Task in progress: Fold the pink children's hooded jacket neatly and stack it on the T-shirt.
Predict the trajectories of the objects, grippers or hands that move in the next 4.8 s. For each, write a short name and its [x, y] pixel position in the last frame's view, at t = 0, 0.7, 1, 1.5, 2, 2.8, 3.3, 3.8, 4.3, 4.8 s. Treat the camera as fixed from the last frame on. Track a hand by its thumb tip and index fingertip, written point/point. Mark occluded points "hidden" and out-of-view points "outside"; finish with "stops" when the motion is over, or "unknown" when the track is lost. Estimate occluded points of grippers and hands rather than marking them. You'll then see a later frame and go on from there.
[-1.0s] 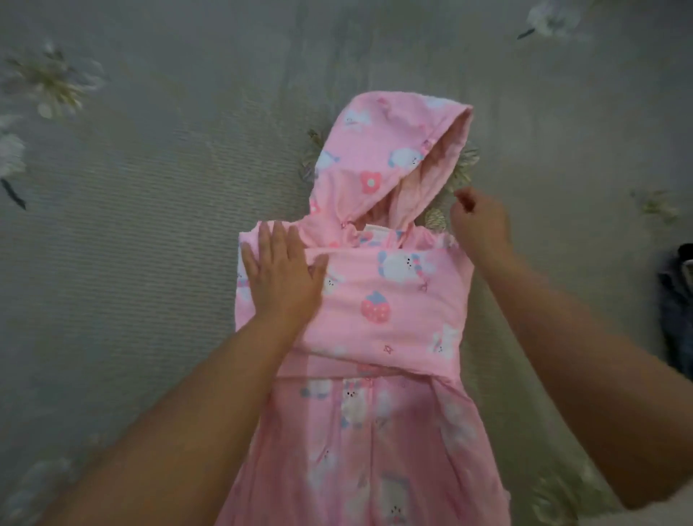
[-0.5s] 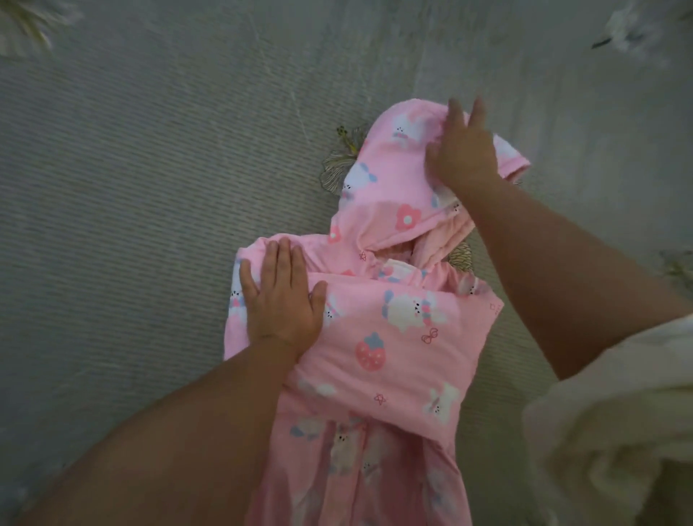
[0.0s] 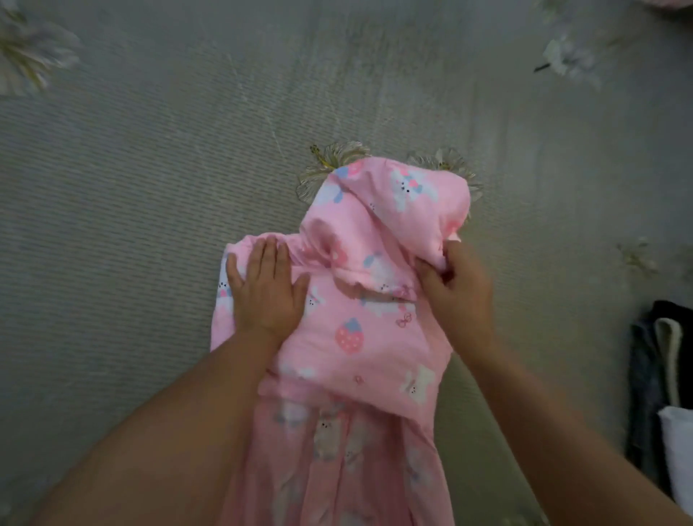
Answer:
pink hooded children's jacket: [346, 342] [335, 455] [334, 462] [330, 436] [327, 444] [309, 392] [321, 390] outside outside outside
left hand: [305, 273]/[276, 244] [322, 409]/[288, 354] [302, 414]/[302, 380] [293, 426]/[314, 394] [246, 446]/[277, 410] [243, 484]/[263, 409] [242, 471]/[265, 411] outside outside outside
right hand: [424, 254]/[435, 270] [434, 470]/[415, 454] [376, 349]/[390, 302] [360, 336]/[364, 296] [374, 479]/[363, 465] [345, 466]/[337, 434] [369, 464]/[347, 436] outside outside outside

